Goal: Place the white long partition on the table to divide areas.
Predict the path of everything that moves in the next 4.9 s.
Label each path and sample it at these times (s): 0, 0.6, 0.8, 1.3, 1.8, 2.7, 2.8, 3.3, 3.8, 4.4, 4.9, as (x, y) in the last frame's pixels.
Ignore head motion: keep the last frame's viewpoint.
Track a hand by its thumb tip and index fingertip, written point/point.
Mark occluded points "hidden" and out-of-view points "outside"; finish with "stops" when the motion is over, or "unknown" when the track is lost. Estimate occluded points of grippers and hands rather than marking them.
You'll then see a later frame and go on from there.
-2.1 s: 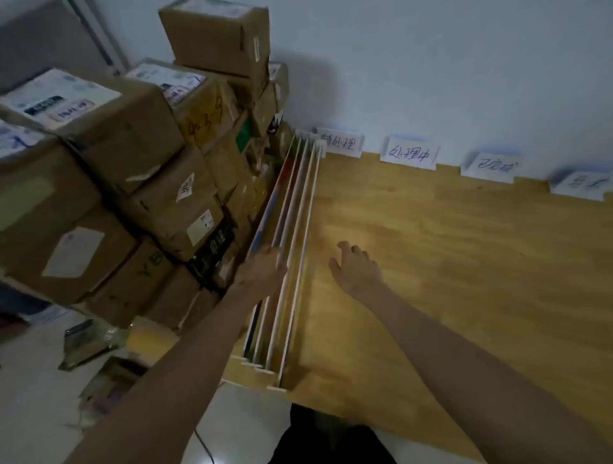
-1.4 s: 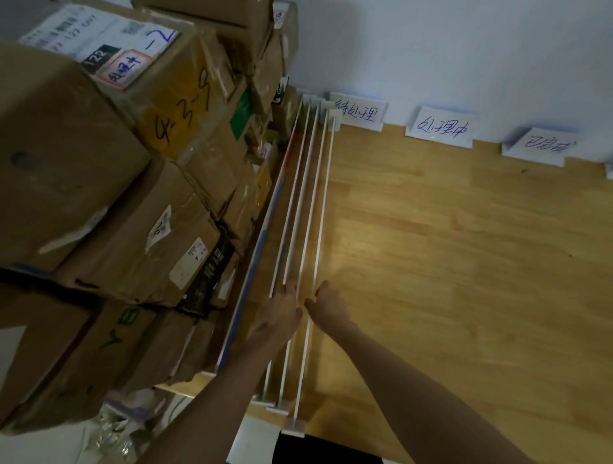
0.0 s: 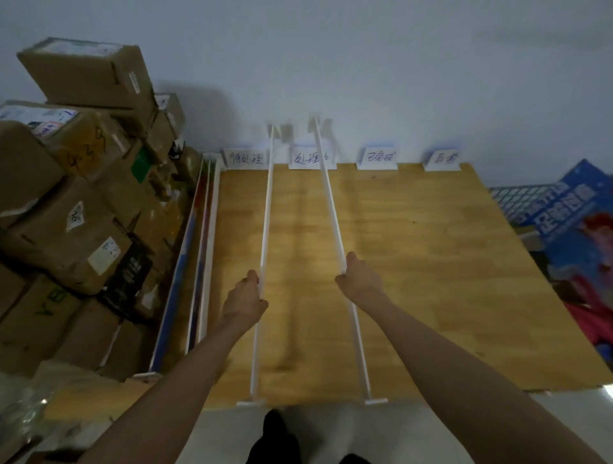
long white partition strip: (340, 247) (510, 290) (548, 288) (555, 252) (546, 248) (525, 246) (524, 247) (524, 247) (523, 248) (525, 251) (522, 234)
long white partition strip with colored side: (264, 249) (398, 274) (428, 266) (443, 247) (442, 254) (445, 248) (445, 249) (445, 249) (447, 250) (447, 252) (443, 235)
left hand: (264, 300)/(256, 283) (401, 333)/(395, 313) (431, 321)/(426, 304) (450, 286)/(445, 273) (458, 289)/(450, 275) (470, 286)/(458, 272) (470, 287)/(458, 274) (471, 285)/(461, 272) (475, 287)/(466, 273) (487, 288)/(463, 270) (486, 273)/(465, 263)
right hand: (342, 275)/(350, 265) (518, 321)/(525, 311) (553, 316)/(562, 308) (560, 274)/(569, 270) (555, 266)/(563, 262) (541, 273)/(543, 268) (539, 277)/(541, 267) (546, 277)/(542, 265) (545, 278)/(542, 266) (556, 288)/(550, 273) (552, 276)/(556, 263)

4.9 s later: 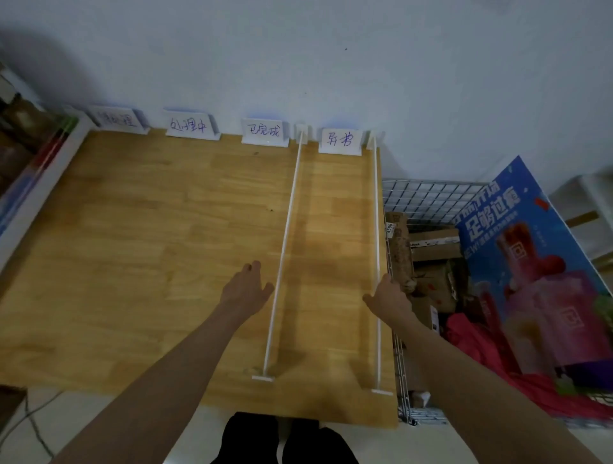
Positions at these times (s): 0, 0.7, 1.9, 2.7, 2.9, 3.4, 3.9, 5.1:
long white partition strip with colored side: (34, 206) (34, 206) (34, 206) (34, 206) (30, 221) (43, 232) (90, 235) (190, 241)
long white partition strip with colored side: (27, 196) (27, 196) (27, 196) (27, 196) outside outside outside (53, 226)
left hand: (270, 282)/(258, 267) outside outside outside outside outside outside (55, 277)/(60, 261)
right hand: (365, 295)/(385, 281) (117, 232)/(131, 207) (6, 242)/(20, 224) outside/(5, 246) outside/(4, 247) outside/(17, 250) (47, 279)/(57, 265) (159, 271)/(171, 260)

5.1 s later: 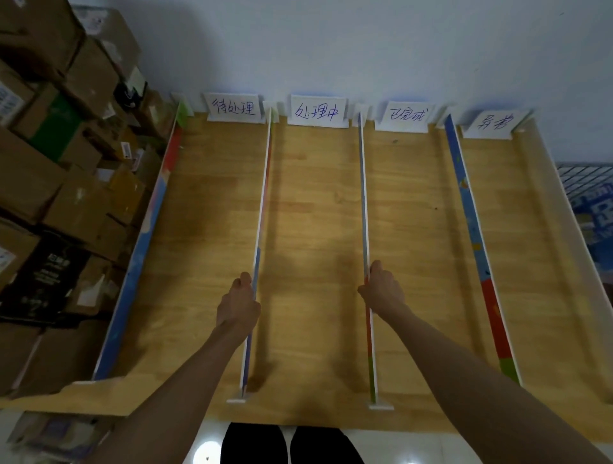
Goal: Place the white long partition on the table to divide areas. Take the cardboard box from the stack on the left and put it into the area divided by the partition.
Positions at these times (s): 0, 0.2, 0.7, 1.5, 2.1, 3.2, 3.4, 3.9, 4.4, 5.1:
long white partition strip with colored side: (144, 239) (144, 239) (144, 239) (144, 239) (154, 233) (178, 228) (179, 226) (188, 199) stops
left hand: (251, 301)/(248, 282) (251, 299)/(247, 281) (247, 301)/(242, 281) (226, 281)/(209, 265) (119, 301)/(119, 283) (128, 307)/(135, 277) (144, 300)/(137, 273) (142, 284)/(135, 249) (35, 452)/(30, 387) unknown
right hand: (363, 289)/(372, 275) (364, 284)/(371, 275) (366, 295)/(374, 282) (344, 272)/(357, 255) (232, 306)/(253, 291) (247, 307)/(255, 286) (240, 298)/(251, 285) (236, 297)/(253, 268) (184, 400)/(208, 352) unknown

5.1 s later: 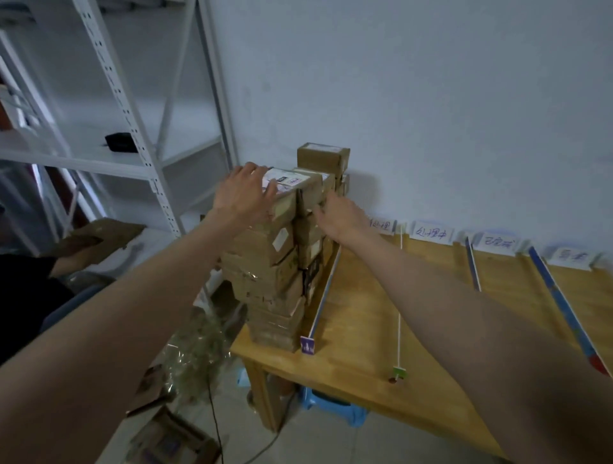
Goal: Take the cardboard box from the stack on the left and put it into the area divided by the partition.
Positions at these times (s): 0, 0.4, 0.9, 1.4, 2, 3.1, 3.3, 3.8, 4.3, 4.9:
small taped cardboard box with white label: (268, 201) (263, 200) (257, 192) (351, 235) (426, 298) (390, 247) (385, 244) stops
left hand: (273, 178)/(264, 168) (240, 183)/(223, 186) (230, 170)/(224, 163) (331, 198)/(325, 186) (369, 272)/(356, 263) (371, 240)/(361, 248) (370, 239)/(364, 241) (365, 239)/(358, 236) (364, 241)/(358, 238) (384, 232)/(378, 227)
right hand: (317, 203)/(325, 206) (284, 194)/(291, 202) (287, 186)/(292, 192) (378, 244)/(374, 253) (445, 302)/(446, 309) (402, 240)/(403, 252) (396, 236)/(398, 247) (393, 234)/(395, 244) (399, 235)/(405, 237) (420, 239)/(425, 232)

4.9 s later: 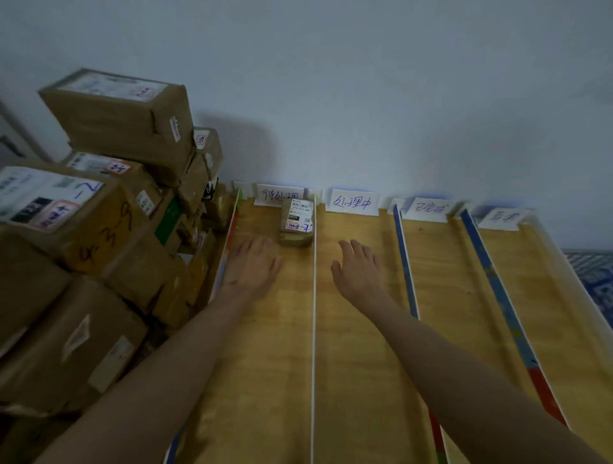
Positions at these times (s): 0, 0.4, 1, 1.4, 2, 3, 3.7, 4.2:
brown cardboard box with 060 label: (24, 297) (24, 297) (24, 297) outside outside (256, 286) (261, 312) (259, 267)
left hand: (278, 255)/(269, 238) (269, 328)/(256, 299) (136, 423)/(130, 349) outside outside (183, 385)/(193, 348) (246, 342)/(238, 339) (248, 278)/(244, 279)
right hand: (336, 259)/(343, 240) (361, 321)/(368, 293) (289, 370)/(311, 327) outside/(23, 264) outside (269, 387)/(295, 379) (367, 324)/(373, 314) (348, 269)/(354, 261)

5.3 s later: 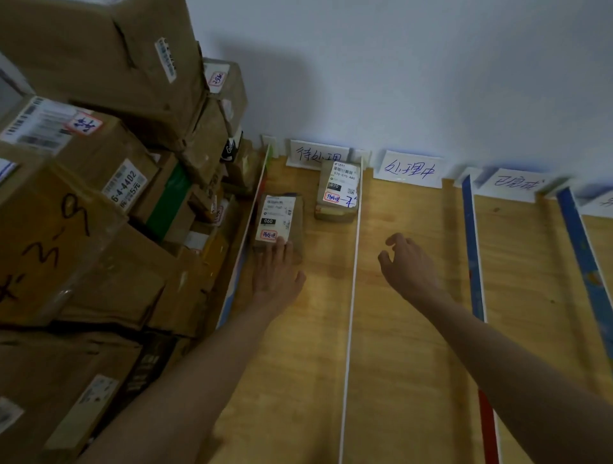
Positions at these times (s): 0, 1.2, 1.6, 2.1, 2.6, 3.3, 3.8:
brown cardboard box with 060 label: (279, 225) (293, 183) (292, 190) stops
cardboard box with yellow tape marked 4-3-9: (43, 234) (43, 234) (43, 234) (43, 234) (43, 234) (56, 175) outside
left hand: (303, 268)/(287, 240) (304, 222)/(297, 191) (296, 241)/(283, 209) (275, 420)/(250, 339) unknown
right hand: (383, 250)/(388, 242) (350, 266)/(356, 244) (374, 259)/(382, 239) (416, 412)/(426, 355) outside outside/(29, 208) outside

